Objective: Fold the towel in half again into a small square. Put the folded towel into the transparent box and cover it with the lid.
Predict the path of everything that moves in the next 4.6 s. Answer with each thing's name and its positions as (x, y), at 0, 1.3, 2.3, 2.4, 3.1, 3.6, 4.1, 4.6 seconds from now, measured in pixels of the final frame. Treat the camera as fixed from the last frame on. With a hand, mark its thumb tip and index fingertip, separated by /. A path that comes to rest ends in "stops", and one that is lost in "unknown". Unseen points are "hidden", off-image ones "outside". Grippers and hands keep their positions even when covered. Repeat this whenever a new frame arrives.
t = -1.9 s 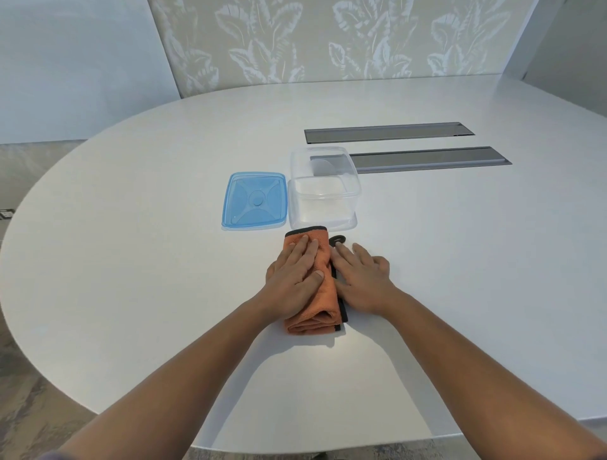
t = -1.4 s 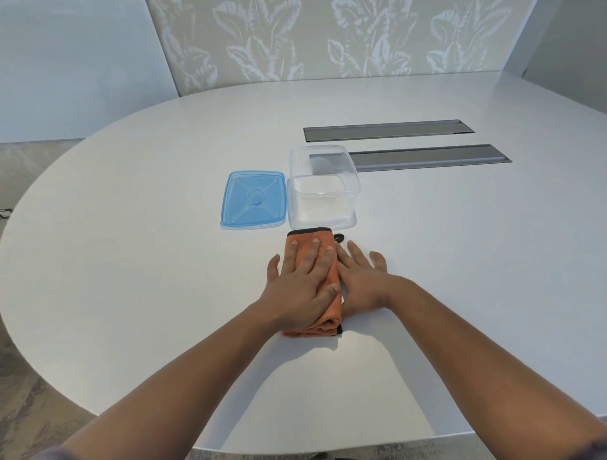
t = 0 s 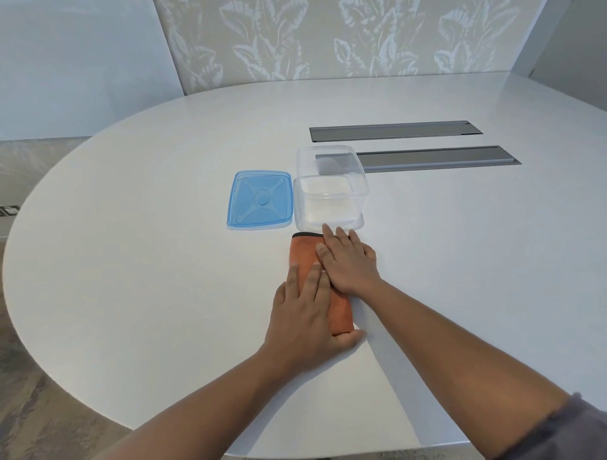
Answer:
orange towel with black trim: (321, 285) (325, 274) (331, 187) (331, 165) (331, 159) (333, 164) (330, 171) (326, 177)
left hand: (363, 332)/(326, 271) (320, 245)/(320, 246) (313, 168)/(300, 154) (314, 151)/(295, 129) (316, 157)/(318, 142) (327, 174)/(322, 156) (346, 189)/(334, 162) (353, 191)/(343, 168)
right hand: (321, 245)/(326, 225) (340, 244)/(356, 226) (348, 165)/(346, 165) (348, 148)/(348, 142) (349, 154)/(342, 147) (346, 163)/(335, 162) (340, 175)/(335, 166) (355, 176)/(360, 149)

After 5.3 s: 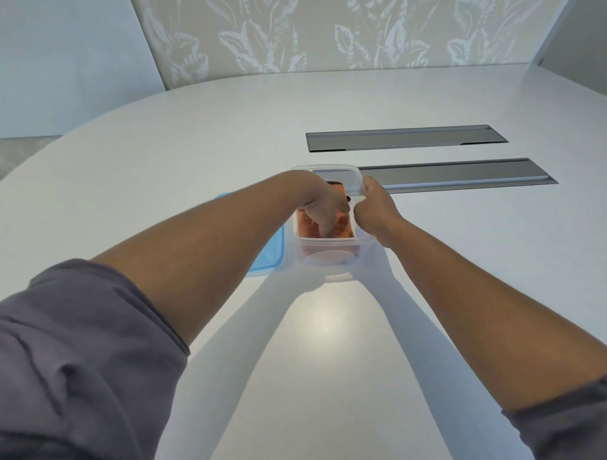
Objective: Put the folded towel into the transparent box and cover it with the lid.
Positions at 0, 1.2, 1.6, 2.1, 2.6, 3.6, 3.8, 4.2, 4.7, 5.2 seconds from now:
orange towel with black trim: (325, 214) (316, 260) stops
blue plastic lid: (249, 232) (249, 232) (247, 233) (237, 236) (251, 169) (312, 195) (312, 211) (310, 217) stops
left hand: (327, 242)/(345, 216) (276, 219)/(267, 207) (294, 238)/(261, 217) (263, 251)/(264, 227) (257, 155)/(262, 128) (268, 176)/(279, 187) (269, 199)/(278, 206) (270, 206)/(280, 210) (289, 204)/(281, 202) (277, 205)/(278, 205)
right hand: (357, 207)/(352, 186) (354, 216)/(359, 185) (352, 216)/(362, 185) (352, 219)/(364, 188) (351, 225)/(359, 194) (352, 181)/(350, 180) (348, 193)/(346, 186) (344, 205)/(340, 206) (338, 213)/(338, 208) (335, 214)/(345, 194)

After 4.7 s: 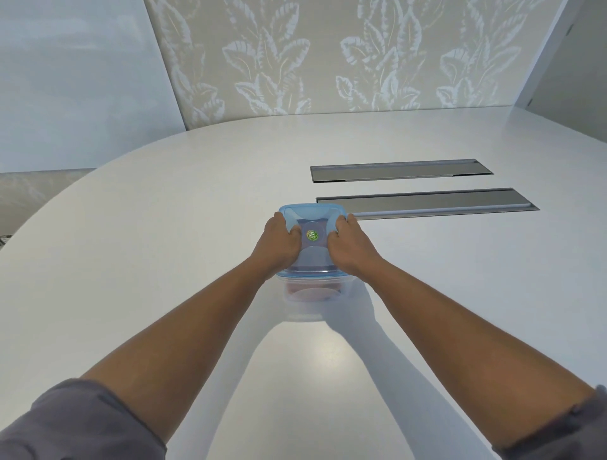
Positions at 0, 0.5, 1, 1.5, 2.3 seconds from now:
orange towel with black trim: (313, 249) (313, 249) (313, 249) (313, 249) (303, 232)
left hand: (295, 225)/(288, 225) (285, 226)/(285, 227) (302, 233)/(290, 213) (305, 222)/(303, 205) (276, 221)/(284, 228)
right hand: (338, 233)/(338, 230) (335, 234)/(344, 218) (330, 235)/(339, 219) (315, 226)/(331, 214) (343, 228)/(341, 229)

